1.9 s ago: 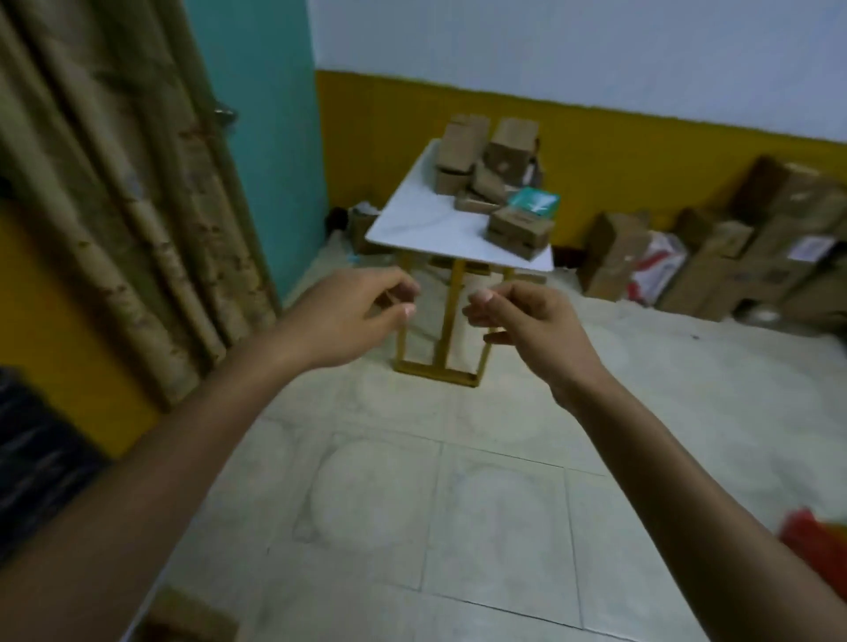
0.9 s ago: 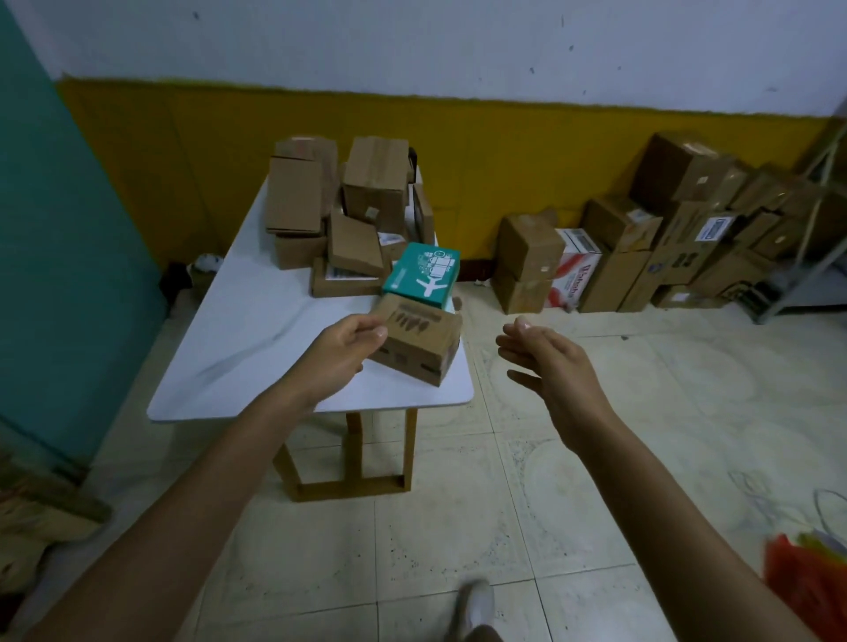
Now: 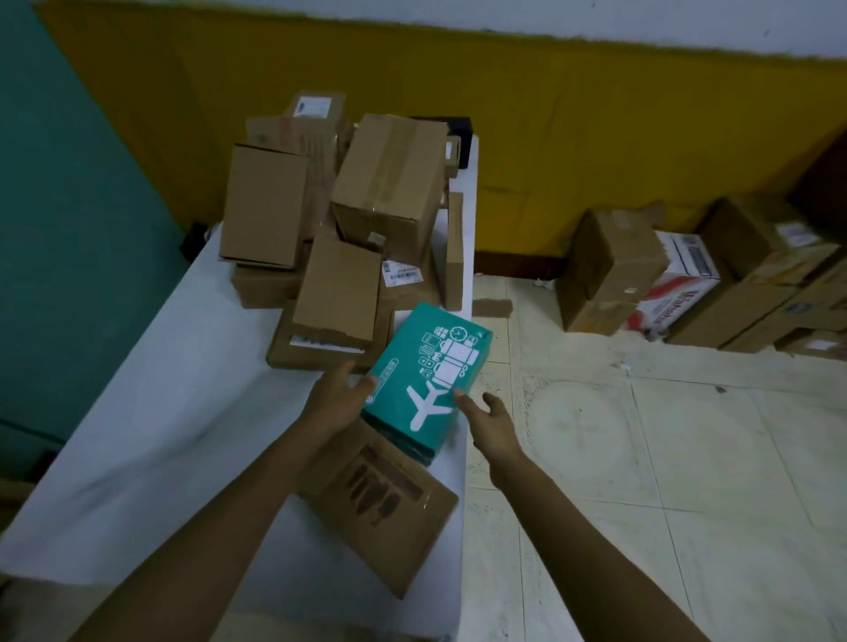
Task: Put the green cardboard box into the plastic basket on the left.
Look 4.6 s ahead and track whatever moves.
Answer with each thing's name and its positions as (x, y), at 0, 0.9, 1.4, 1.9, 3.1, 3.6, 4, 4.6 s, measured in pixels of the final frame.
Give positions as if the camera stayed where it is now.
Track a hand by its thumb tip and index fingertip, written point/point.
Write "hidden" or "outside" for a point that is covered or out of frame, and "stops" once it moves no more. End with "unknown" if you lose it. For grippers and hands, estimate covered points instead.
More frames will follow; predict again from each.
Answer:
green cardboard box with airplane print: (427, 377) (456, 310) (451, 293) (442, 300) (411, 190) (476, 179) (480, 208) hidden
left hand: (374, 371)/(365, 361) (408, 303)/(443, 317) (390, 257)/(427, 272) (427, 226)/(393, 189) (386, 269)/(382, 220) (436, 296)/(428, 226) (423, 335)/(409, 299) unknown
right hand: (455, 390)/(482, 391) (477, 364)/(472, 341) (558, 282)/(504, 255) (537, 210)/(479, 237) (417, 284)/(426, 251) (507, 268)/(494, 234) (522, 300)/(510, 245) outside

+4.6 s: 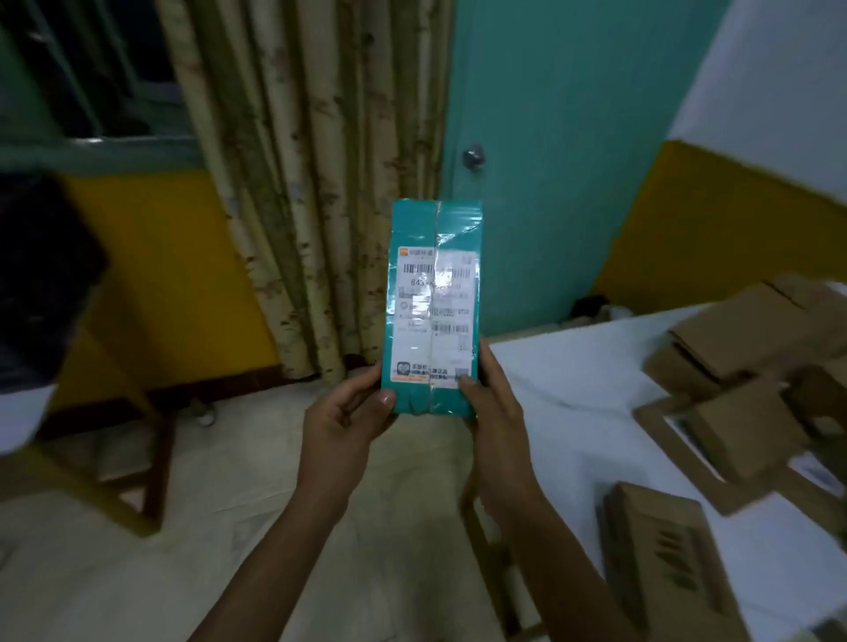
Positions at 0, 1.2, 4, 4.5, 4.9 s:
green cardboard box with airplane print: (434, 307) outside outside outside hidden
left hand: (389, 394)/(391, 365) outside outside outside outside
right hand: (458, 372)/(471, 329) outside outside outside outside

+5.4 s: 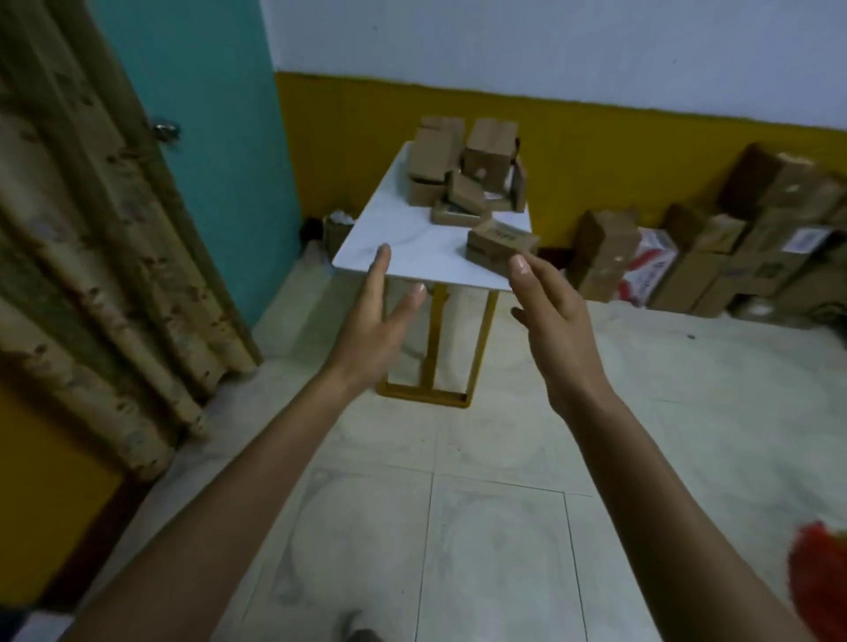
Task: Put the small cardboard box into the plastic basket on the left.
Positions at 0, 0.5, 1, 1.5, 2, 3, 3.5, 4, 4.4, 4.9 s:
small flat cardboard box with red-edged sticker: (466, 192) (466, 192) (466, 192) (466, 192) (469, 188) (487, 165) (482, 136) (490, 140) (483, 144) (476, 140)
left hand: (425, 281)/(390, 241) (474, 201)/(466, 203) (473, 197)/(472, 196) (477, 183)/(460, 184) (461, 189)/(451, 182) (449, 146)/(458, 155) (467, 143)/(459, 146) (470, 153)/(467, 149) (463, 158)/(462, 152) (462, 149)/(456, 143)
right hand: (510, 256)/(502, 240) (564, 176)/(559, 186) (542, 186)/(535, 190) (515, 174)/(509, 183) (478, 191)/(482, 194) (513, 127)/(514, 120) (493, 140)/(503, 130) (503, 151)/(513, 136) (498, 149)/(507, 134) (489, 158)/(496, 145)

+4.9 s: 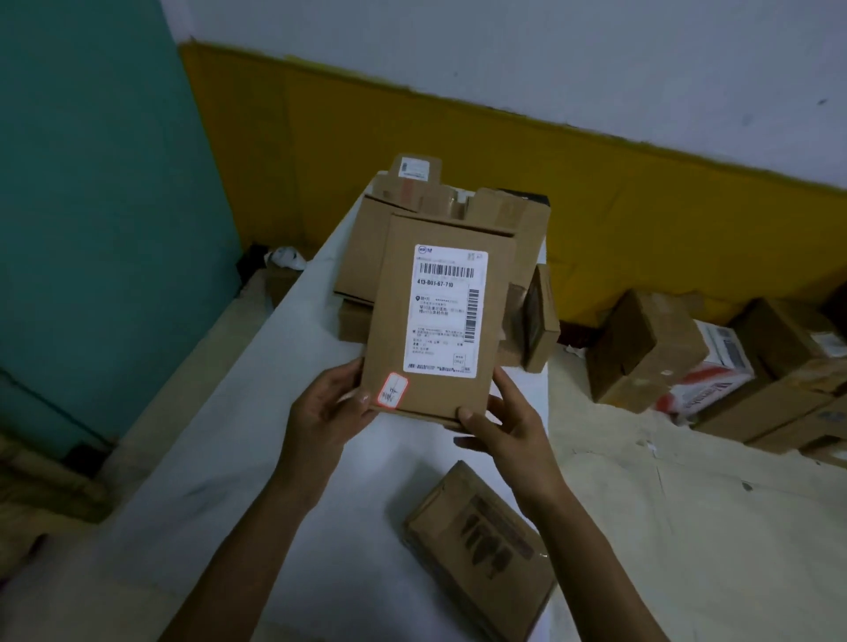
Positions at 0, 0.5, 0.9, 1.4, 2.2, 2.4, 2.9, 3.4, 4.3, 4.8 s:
small flat cardboard box with red-edged sticker: (438, 319) outside hidden hidden hidden hidden hidden hidden hidden hidden
left hand: (383, 390)/(372, 360) outside unknown
right hand: (459, 402)/(483, 350) outside unknown

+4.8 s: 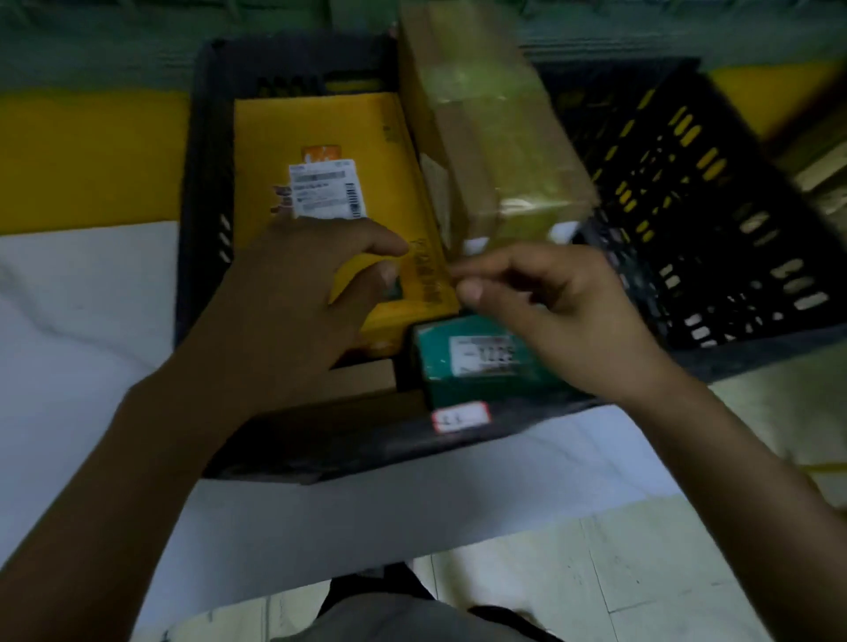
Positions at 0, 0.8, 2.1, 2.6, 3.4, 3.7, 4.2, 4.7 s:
left hand: (397, 255)/(414, 237) outside outside outside outside outside outside outside

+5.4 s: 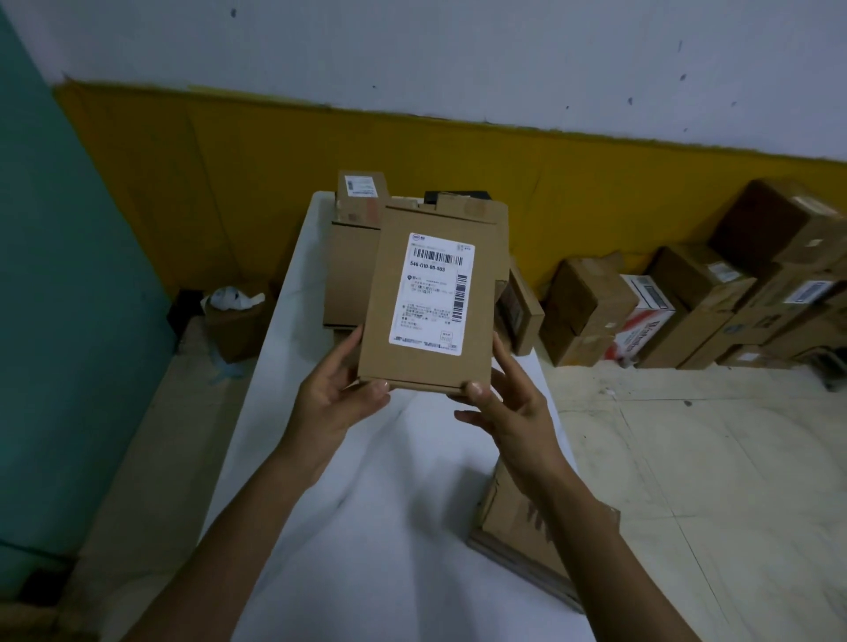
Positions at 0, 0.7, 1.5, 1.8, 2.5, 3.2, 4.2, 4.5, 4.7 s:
small flat cardboard box with white label: (431, 298) (552, 348) hidden hidden hidden hidden hidden hidden hidden
left hand: (389, 389)/(374, 329) (516, 451)/(477, 391) unknown
right hand: (466, 379)/(492, 325) (595, 435)/(614, 370) outside unknown

